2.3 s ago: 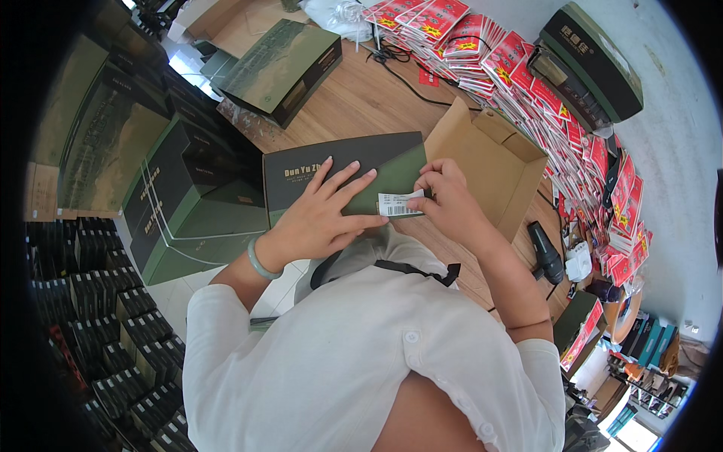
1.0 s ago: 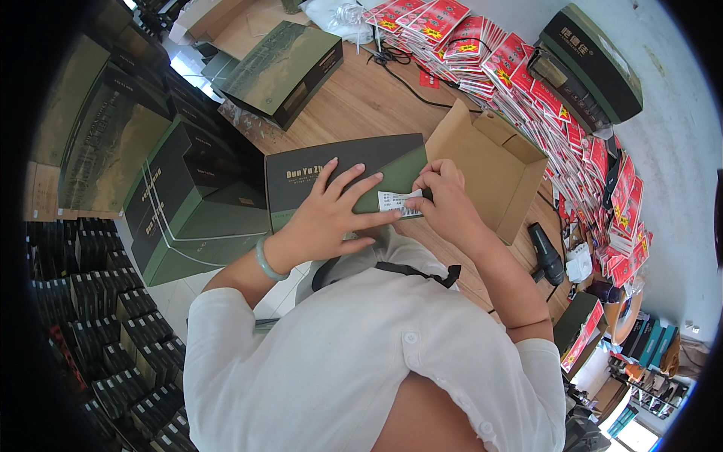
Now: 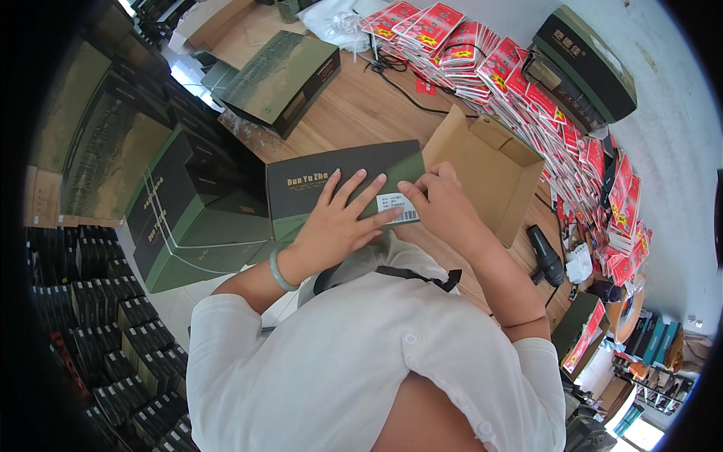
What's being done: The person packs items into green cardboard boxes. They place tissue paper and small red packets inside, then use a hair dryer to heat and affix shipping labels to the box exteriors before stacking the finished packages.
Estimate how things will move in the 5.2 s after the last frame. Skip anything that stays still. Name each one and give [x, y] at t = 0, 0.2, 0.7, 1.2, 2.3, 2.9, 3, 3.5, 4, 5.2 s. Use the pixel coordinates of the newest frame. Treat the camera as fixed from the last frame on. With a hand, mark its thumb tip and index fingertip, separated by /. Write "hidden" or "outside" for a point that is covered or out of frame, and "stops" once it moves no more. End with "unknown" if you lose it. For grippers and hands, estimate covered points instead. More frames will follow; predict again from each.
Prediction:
green and black shoe box with small barcode label: [342, 189] [342, 189] [342, 189] [344, 189] [346, 196] [347, 194] [347, 189] [352, 187] [356, 176] [320, 280]
small white barcode label: [398, 208] [398, 208] [393, 207] [397, 206] hidden [396, 217] [397, 208] [392, 223] [396, 213] hidden
left hand: [374, 234]/[398, 209] [372, 235]/[402, 223] [366, 225]/[361, 219] [359, 215]/[358, 200] [335, 208]/[314, 159] [267, 196]/[292, 209] [270, 188]/[306, 193] [280, 170]/[306, 172] [279, 156]/[306, 163] [272, 319]/[301, 300]
right hand: [404, 189]/[417, 194] [406, 190]/[420, 196] [374, 248]/[389, 186] [390, 228]/[432, 175] [335, 226]/[338, 166] [432, 166]/[397, 178] [430, 159]/[396, 175] [460, 170]/[418, 164] [431, 147]/[405, 166] [375, 210]/[359, 230]

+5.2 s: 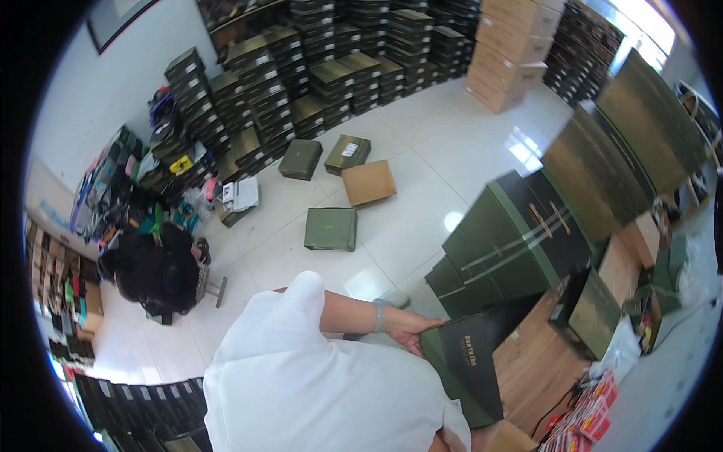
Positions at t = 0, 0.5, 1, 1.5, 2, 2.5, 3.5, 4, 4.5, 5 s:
green and black shoe box with small barcode label: [465, 364] [367, 230] [296, 122] [280, 63] [249, 45] [249, 41] hidden hidden hidden hidden
small white barcode label: hidden hidden [322, 148] [308, 78] [268, 54] [265, 49] hidden hidden hidden hidden
open green cardboard box with loose brown flap: [505, 438] [505, 438] [505, 438] [505, 438] [505, 438] [505, 438] [505, 438] [505, 438] [505, 438] outside
left hand: [446, 319]/[451, 344] [321, 214]/[343, 229] [259, 151]/[278, 153] [251, 95]/[267, 96] [227, 68]/[237, 73] [238, 63]/[233, 65] [372, 162]/[379, 164] [417, 241]/[421, 248] [446, 284]/[449, 286] [453, 337]/[463, 333]
right hand: [508, 409]/[491, 394] [429, 226]/[407, 231] [341, 107]/[334, 118] [318, 50]/[314, 59] [274, 31]/[271, 38] [284, 29]/[288, 36] [384, 249]/[394, 254] [397, 348]/[393, 356] outside/[442, 448] [441, 441]/[443, 440]

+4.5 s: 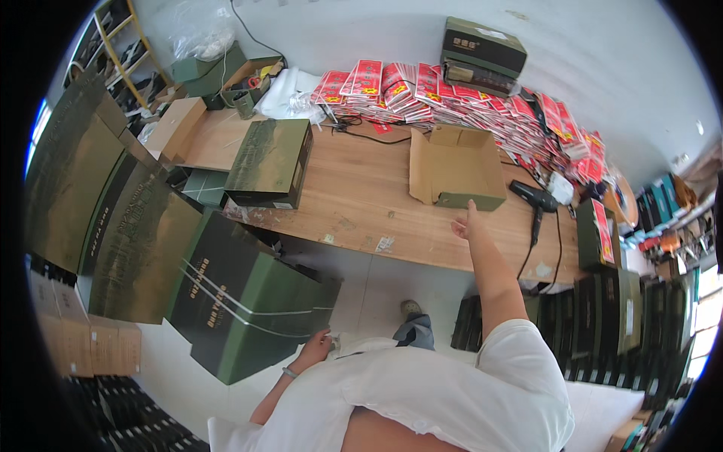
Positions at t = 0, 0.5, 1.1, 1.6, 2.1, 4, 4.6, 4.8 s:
open green cardboard box with loose brown flap: [458, 168] [441, 179] [290, 347] outside outside hidden hidden hidden
empty green shoe box with hinged lid: hidden hidden hidden hidden hidden [411, 235] [436, 209] [433, 198]
left hand: [330, 338]/[328, 331] [374, 309]/[362, 299] [313, 429]/[298, 423] outside outside [357, 258]/[334, 233] [389, 202]/[379, 183] [388, 201]/[375, 198]
right hand: [469, 199]/[464, 213] [461, 224]/[458, 221] [397, 312]/[383, 307] [339, 377]/[331, 373] [351, 356]/[344, 348] [466, 199]/[466, 198] [454, 253]/[455, 262] [448, 220]/[459, 211]

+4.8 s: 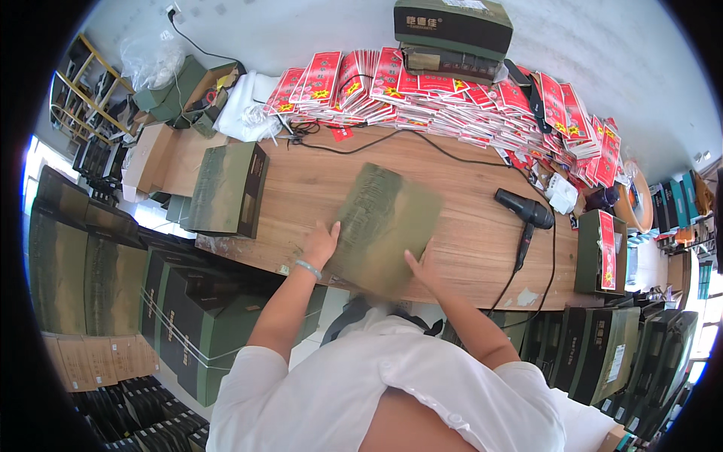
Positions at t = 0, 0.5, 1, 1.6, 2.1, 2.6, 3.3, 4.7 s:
empty green shoe box with hinged lid: [383, 232] [398, 219] [394, 233] [383, 214] [366, 212] [323, 191] stops
green shoe box with large shipping label: [499, 339] [499, 339] [499, 339] [499, 339] [499, 339] [499, 339] [499, 339] [524, 309]
left hand: [340, 229]/[330, 223] [323, 222]/[327, 227] [320, 235]/[333, 242] [325, 256]/[324, 245] [301, 261]/[295, 253] [263, 243]/[258, 234] [463, 352]/[466, 345] [448, 304]/[447, 273]
right hand: [406, 251]/[425, 235] [438, 239]/[461, 234] [453, 266]/[442, 264] [470, 204]/[452, 188] [365, 209]/[381, 186] [387, 250]/[403, 235] [471, 385]/[458, 383] [528, 372]/[526, 359]

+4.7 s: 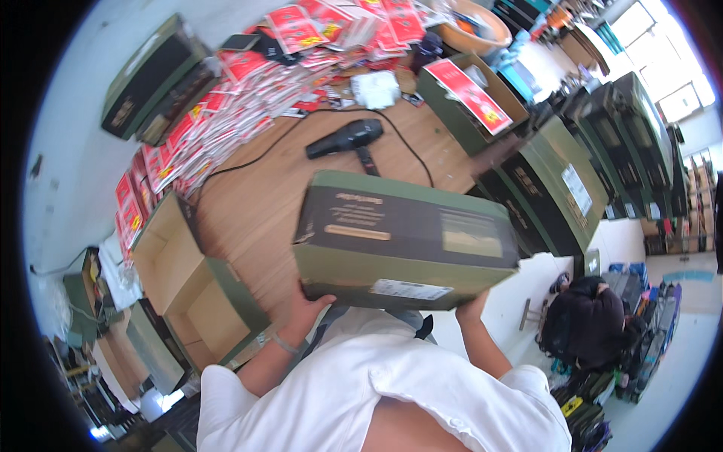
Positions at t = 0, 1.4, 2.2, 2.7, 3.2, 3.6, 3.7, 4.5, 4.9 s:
green shoe box with large shipping label: [404, 243] [289, 210] [293, 208] [298, 220] [299, 219] [311, 230] [313, 235] [318, 246] [313, 238]
left hand: [335, 298]/[313, 272] [263, 272]/[249, 269] [273, 280]/[273, 283] [241, 277]/[250, 274] [267, 262]/[264, 263] [284, 285]/[268, 279] [290, 292]/[272, 286] [312, 310]/[293, 304] [302, 298]/[291, 292]
right hand: [481, 279]/[470, 267] [328, 105]/[322, 114] [318, 100]/[312, 96] [374, 183]/[380, 184] [354, 203]/[360, 199] [370, 231]/[376, 209] [373, 236]/[378, 210] [328, 244]/[280, 207] [325, 243]/[279, 209]

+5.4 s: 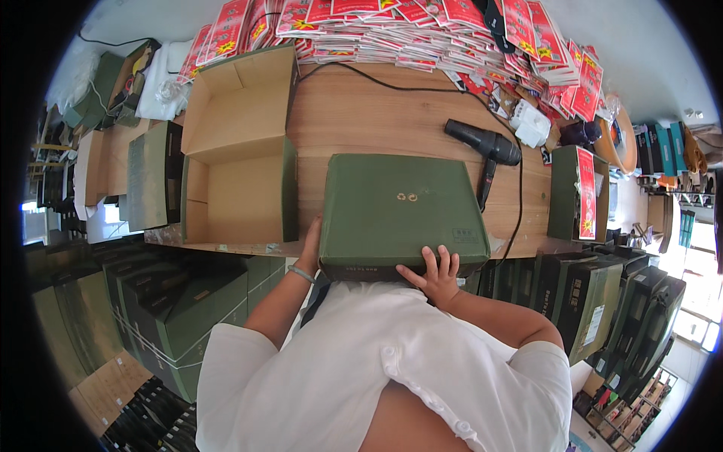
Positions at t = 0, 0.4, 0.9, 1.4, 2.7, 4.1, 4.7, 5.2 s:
green shoe box with large shipping label: [403, 217] [402, 215] [404, 193] [410, 174] [399, 175] [411, 166] stops
left hand: [319, 215]/[334, 213] [314, 213]/[329, 213] [336, 209]/[326, 199] [340, 191]/[336, 186] [329, 182]/[333, 179] [307, 90]/[318, 87] [361, 214]/[355, 193] [371, 220]/[350, 190]
right hand: [413, 269]/[395, 264] [412, 264]/[395, 245] [429, 170]/[419, 133] [463, 202]/[477, 187] [469, 186]/[458, 184] [514, 112]/[502, 116] [444, 164]/[438, 136] [467, 164]/[457, 148]

